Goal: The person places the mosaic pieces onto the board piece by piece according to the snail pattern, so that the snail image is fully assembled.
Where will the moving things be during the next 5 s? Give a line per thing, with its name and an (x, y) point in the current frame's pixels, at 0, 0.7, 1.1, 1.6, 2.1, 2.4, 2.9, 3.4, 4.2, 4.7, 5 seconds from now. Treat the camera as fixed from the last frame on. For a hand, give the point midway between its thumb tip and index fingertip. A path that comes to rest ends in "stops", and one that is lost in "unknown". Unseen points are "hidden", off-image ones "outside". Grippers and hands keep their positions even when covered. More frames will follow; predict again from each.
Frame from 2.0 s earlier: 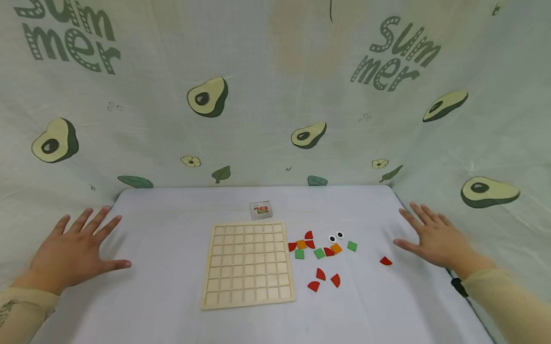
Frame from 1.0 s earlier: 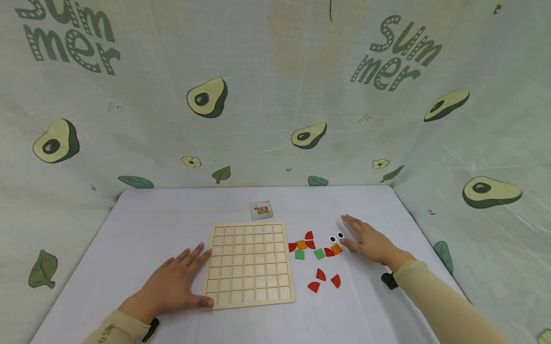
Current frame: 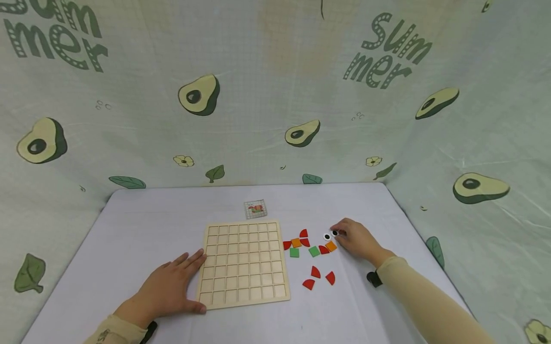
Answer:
white eye tile with black dot: (335, 232) (336, 230) (317, 220) (251, 224) (224, 236) stops
right hand: (337, 237) (336, 233) (316, 223) (251, 227) (221, 240) (220, 243) (219, 242) (239, 235) (330, 240) stops

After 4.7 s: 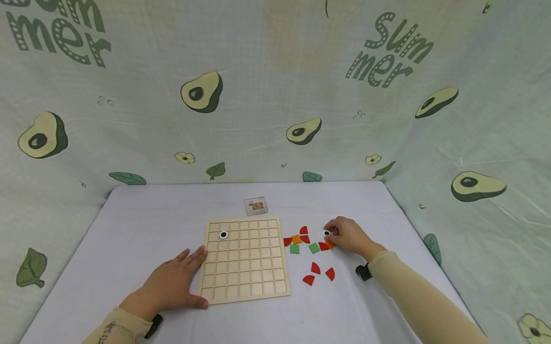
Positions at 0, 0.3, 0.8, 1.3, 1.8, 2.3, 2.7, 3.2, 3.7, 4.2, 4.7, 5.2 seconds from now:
white eye tile with black dot: (326, 233) (327, 232) (328, 232) (324, 229) (305, 223) (260, 224) (237, 232) stops
right hand: (327, 238) (328, 238) (328, 236) (324, 233) (304, 227) (259, 228) (234, 235) (231, 237) (231, 237) (282, 227) (311, 235) (307, 242)

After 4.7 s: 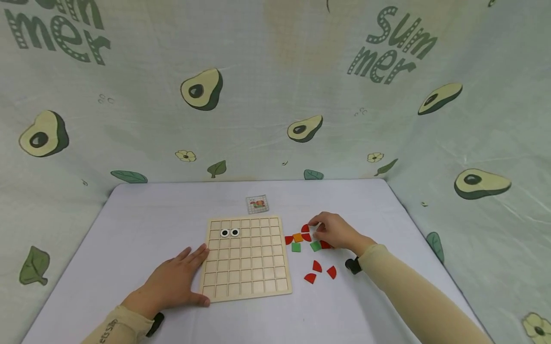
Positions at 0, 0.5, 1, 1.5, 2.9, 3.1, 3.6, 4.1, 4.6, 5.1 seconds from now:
red quarter-circle tile: (307, 237) (307, 237) (307, 237) (305, 236) (304, 238) (303, 238) (304, 239) (304, 233) (262, 232) (229, 241)
right hand: (312, 233) (308, 240) (309, 239) (306, 241) (305, 241) (305, 241) (304, 242) (304, 237) (263, 235) (228, 243)

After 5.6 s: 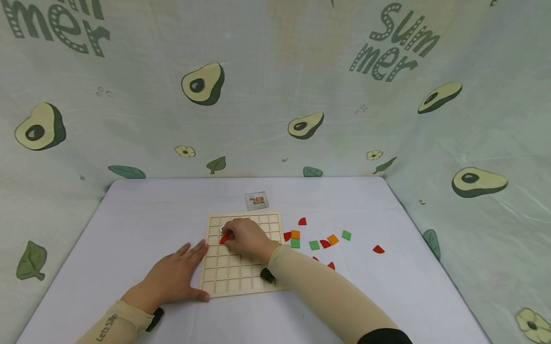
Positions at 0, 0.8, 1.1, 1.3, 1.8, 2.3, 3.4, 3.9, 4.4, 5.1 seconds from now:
right hand: (223, 241) (223, 242) (222, 241) (229, 236) (301, 224) (312, 227) (290, 236) (288, 237) (286, 235) (284, 233)

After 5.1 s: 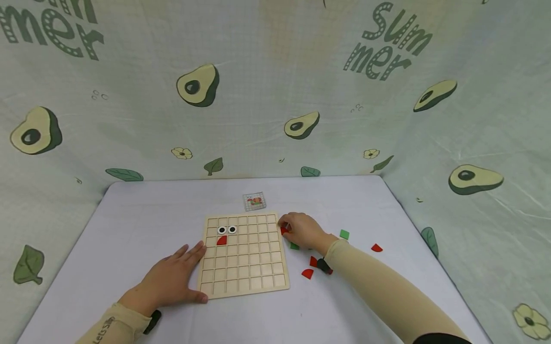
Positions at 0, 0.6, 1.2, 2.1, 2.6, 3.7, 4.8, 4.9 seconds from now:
red quarter-circle tile: (284, 230) (287, 228) (270, 227) (231, 240) stops
right hand: (282, 233) (285, 231) (268, 230) (232, 243) (240, 236) (302, 234) (299, 224) (297, 225)

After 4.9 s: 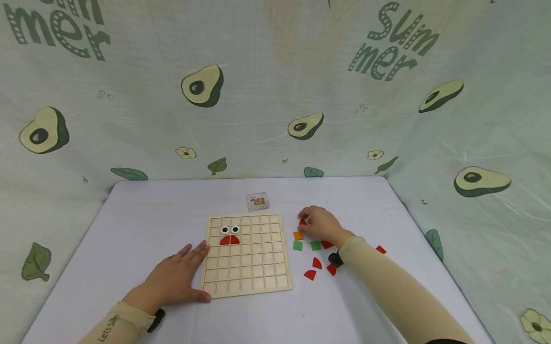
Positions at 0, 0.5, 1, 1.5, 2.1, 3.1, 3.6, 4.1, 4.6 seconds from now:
red quarter-circle tile: (302, 222) (302, 222) (302, 223) (301, 224) (268, 228) (247, 239) stops
right hand: (300, 226) (299, 227) (300, 228) (300, 228) (267, 233) (247, 243) (247, 243) (248, 241) (272, 231)

